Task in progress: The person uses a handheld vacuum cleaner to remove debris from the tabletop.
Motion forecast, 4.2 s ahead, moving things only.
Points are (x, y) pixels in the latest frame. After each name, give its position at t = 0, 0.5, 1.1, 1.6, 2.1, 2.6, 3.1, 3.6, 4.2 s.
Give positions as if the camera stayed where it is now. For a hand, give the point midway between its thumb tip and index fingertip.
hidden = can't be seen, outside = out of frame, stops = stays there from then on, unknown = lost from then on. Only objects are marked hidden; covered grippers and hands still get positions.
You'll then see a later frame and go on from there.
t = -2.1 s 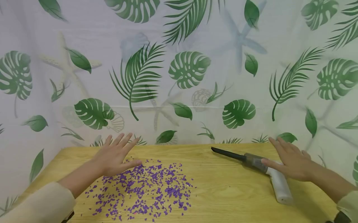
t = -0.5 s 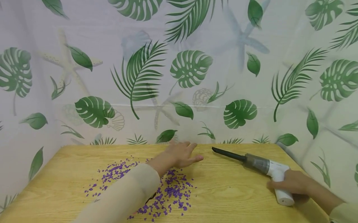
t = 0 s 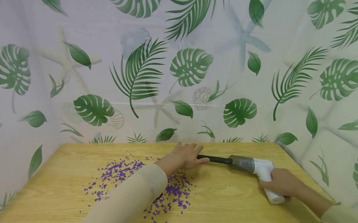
white handheld vacuum cleaner: (248, 165) (233, 158) (234, 150) (251, 145) (260, 147) (266, 149) (265, 151) (244, 145) (226, 139)
left hand: (209, 148) (205, 158) (209, 156) (209, 159) (220, 164) (227, 173) (227, 177) (206, 166) (191, 155)
right hand: (264, 178) (251, 171) (250, 157) (266, 151) (276, 148) (281, 148) (279, 150) (260, 143) (242, 140)

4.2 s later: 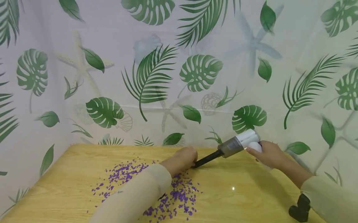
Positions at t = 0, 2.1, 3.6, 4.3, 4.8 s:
right hand: (251, 147) (246, 140) (245, 144) stops

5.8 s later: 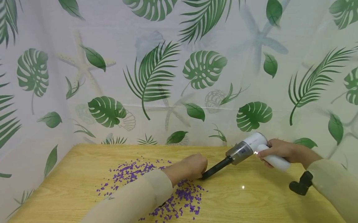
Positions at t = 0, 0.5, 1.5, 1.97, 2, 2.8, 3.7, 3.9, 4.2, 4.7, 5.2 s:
white handheld vacuum cleaner: (243, 151) (243, 153) (238, 157) (235, 159) (235, 159) (232, 163) (229, 167) (231, 165) (234, 161) (236, 154) (234, 145)
left hand: (204, 170) (205, 173) (202, 180) (201, 183) (201, 183) (199, 191) (197, 201) (197, 199) (197, 192) (199, 179) (196, 163)
right hand: (257, 151) (257, 153) (253, 156) (250, 157) (250, 157) (247, 159) (245, 163) (246, 161) (250, 158) (252, 152) (249, 146)

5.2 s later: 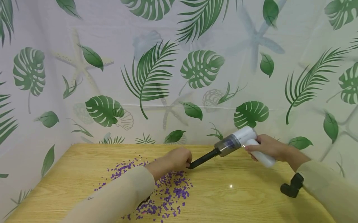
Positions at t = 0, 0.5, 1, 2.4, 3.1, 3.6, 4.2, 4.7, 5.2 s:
white handheld vacuum cleaner: (231, 144) (220, 141) (219, 141) (222, 145) (224, 146) (226, 148) (227, 150) (226, 153) (224, 155)
left hand: (194, 162) (188, 154) (187, 155) (188, 161) (189, 164) (192, 168) (193, 173) (193, 177) (191, 180)
right hand: (246, 145) (236, 142) (233, 142) (236, 144) (238, 145) (240, 146) (241, 148) (241, 150) (239, 152)

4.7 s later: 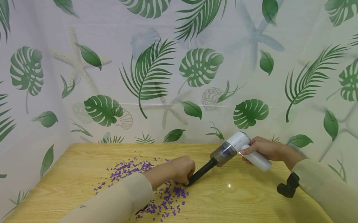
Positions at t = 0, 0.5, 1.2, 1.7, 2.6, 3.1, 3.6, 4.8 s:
white handheld vacuum cleaner: (226, 152) (224, 153) (221, 157) (220, 161) (217, 165) (215, 169) (212, 172) (218, 169)
left hand: (192, 176) (190, 179) (189, 185) (186, 188) (182, 194) (180, 201) (178, 207) (182, 198)
right hand: (241, 149) (238, 150) (236, 153) (234, 156) (234, 162) (232, 165) (230, 167) (235, 165)

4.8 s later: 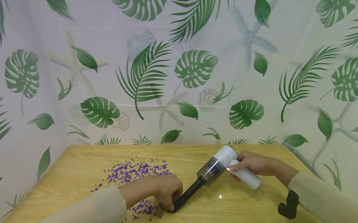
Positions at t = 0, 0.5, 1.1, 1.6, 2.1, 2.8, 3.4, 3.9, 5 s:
white handheld vacuum cleaner: (214, 169) (221, 161) (224, 151) (220, 147) (213, 143) (204, 140) (204, 141) (205, 143) (209, 147)
left hand: (178, 198) (186, 188) (190, 172) (188, 164) (183, 158) (177, 151) (176, 154) (176, 157) (179, 164)
right hand: (231, 165) (236, 157) (239, 149) (235, 146) (227, 143) (218, 140) (218, 141) (219, 143) (224, 147)

